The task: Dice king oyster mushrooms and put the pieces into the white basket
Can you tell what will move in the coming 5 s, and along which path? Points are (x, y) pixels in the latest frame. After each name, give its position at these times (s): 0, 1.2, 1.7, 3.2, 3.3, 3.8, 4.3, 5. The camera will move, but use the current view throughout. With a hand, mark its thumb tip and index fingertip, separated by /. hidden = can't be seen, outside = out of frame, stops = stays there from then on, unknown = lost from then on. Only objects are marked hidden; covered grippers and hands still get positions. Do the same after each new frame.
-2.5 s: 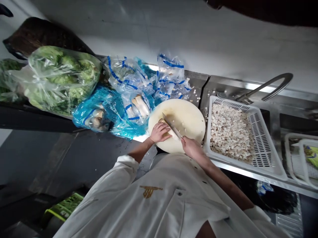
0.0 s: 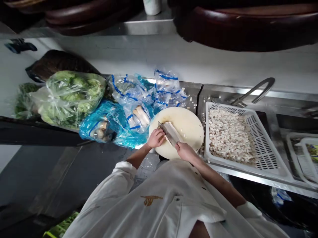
steel cleaver: (168, 134) (185, 136) (183, 134) (175, 133) (174, 134) (175, 137) (177, 136) (167, 130)
left hand: (165, 139)/(166, 135) (162, 140)/(162, 135) (170, 137)/(170, 132) (170, 141)/(172, 136) (170, 140)/(173, 136) (163, 143)/(165, 136) (170, 143)/(171, 137) (167, 140)/(170, 137)
right hand: (177, 146)/(178, 149) (193, 148)/(192, 152) (191, 148)/(191, 151) (181, 145)/(183, 148) (180, 144)/(182, 147) (183, 151)/(183, 153) (182, 147)/(183, 149) (175, 140)/(176, 143)

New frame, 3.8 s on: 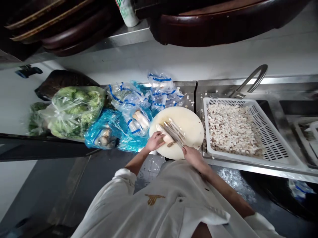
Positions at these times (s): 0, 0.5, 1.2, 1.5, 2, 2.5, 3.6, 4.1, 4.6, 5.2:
steel cleaver: (174, 136) (176, 134) (165, 129) (165, 129) (164, 130) (165, 127) (196, 125) (184, 121) (180, 122) (176, 121)
king oyster mushroom: (169, 134) (170, 132) (170, 130) (170, 130) (170, 130) (170, 129) (177, 123) (178, 127) (177, 127) (175, 128)
left hand: (164, 142)/(164, 135) (170, 142)/(171, 136) (167, 139)/(169, 136) (166, 138)/(168, 135) (165, 137)/(167, 135) (163, 135)/(165, 134) (179, 133)/(173, 120) (178, 137)/(173, 122) (175, 137)/(171, 123) (173, 138)/(172, 125)
right hand: (183, 148)/(184, 151) (181, 144)/(183, 147) (174, 139)/(176, 142) (173, 140)/(175, 143) (172, 139)/(175, 143) (172, 136)/(173, 140) (201, 138)/(200, 141) (192, 131)/(192, 134) (187, 131)/(188, 134) (182, 131)/(184, 134)

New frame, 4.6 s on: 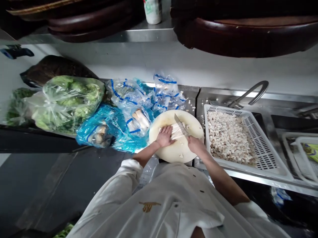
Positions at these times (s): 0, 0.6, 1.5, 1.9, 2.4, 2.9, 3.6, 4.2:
steel cleaver: (182, 127) (178, 125) (175, 127) (170, 127) (170, 129) (165, 129) (161, 130) (159, 134)
left hand: (175, 141)/(172, 127) (173, 142)/(173, 129) (169, 144)/(171, 134) (167, 144)/(170, 135) (165, 143)/(168, 136) (163, 141)/(166, 136) (160, 140)/(163, 137) (158, 146)/(161, 143)
right hand: (188, 137)/(188, 140) (184, 136)/(185, 139) (177, 138)/(180, 141) (176, 139)/(178, 142) (173, 141)/(176, 144) (170, 143)/(173, 145) (166, 143)/(169, 146) (165, 146)/(167, 149)

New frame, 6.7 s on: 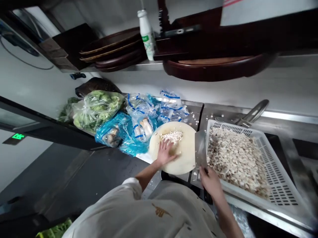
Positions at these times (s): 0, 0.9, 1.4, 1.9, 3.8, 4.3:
steel cleaver: (200, 149) (200, 157) (199, 162) (248, 160) (226, 144) (181, 147)
king oyster mushroom: (171, 138) (178, 149) (197, 143) hidden hidden hidden
left hand: (177, 155)/(173, 142) (184, 158)/(185, 147) (202, 147)/(200, 142) (205, 154)/(205, 148) (176, 126)/(177, 127) (150, 122)/(146, 125)

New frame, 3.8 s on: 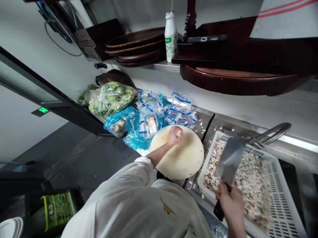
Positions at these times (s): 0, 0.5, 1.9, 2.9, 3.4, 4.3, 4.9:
steel cleaver: (230, 161) (182, 152) (176, 149) (176, 145) (175, 146) (176, 147) (174, 145)
king oyster mushroom: hidden (151, 120) (173, 149) (173, 148) (172, 147) (172, 148) (175, 147)
left hand: (181, 131)/(182, 131) (156, 121)/(152, 122) (173, 154)/(175, 148) (172, 153)/(175, 147) stops
right hand: (219, 181)/(220, 190) (181, 168)/(182, 171) (181, 163)/(183, 170) (177, 156)/(180, 160) (178, 159)/(180, 160) (178, 159)/(180, 163) (175, 156)/(177, 159)

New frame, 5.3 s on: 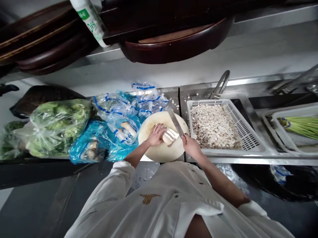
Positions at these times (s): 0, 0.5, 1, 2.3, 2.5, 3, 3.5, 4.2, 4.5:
steel cleaver: (175, 122) (182, 131) (172, 131) (164, 130) (164, 131) (161, 133) (161, 134) (158, 135) (157, 135)
king oyster mushroom: (168, 135) (166, 136) (163, 137) (161, 137) (162, 138) (156, 137) (160, 138) stops
left hand: (162, 140)/(166, 130) (157, 144)/(161, 140) (165, 141)/(168, 135) (161, 140)/(165, 135) (161, 140)/(164, 136) (146, 135)/(145, 130) (154, 137)/(149, 131) (157, 144)/(160, 140) (157, 144)/(159, 140)
right hand: (182, 137)/(183, 137) (186, 143)/(186, 144) (180, 144)/(181, 146) (169, 140)/(172, 142) (168, 140)/(171, 143) (169, 143)/(171, 145) (169, 145)/(171, 146) (163, 143)/(166, 146) (162, 143)/(167, 146)

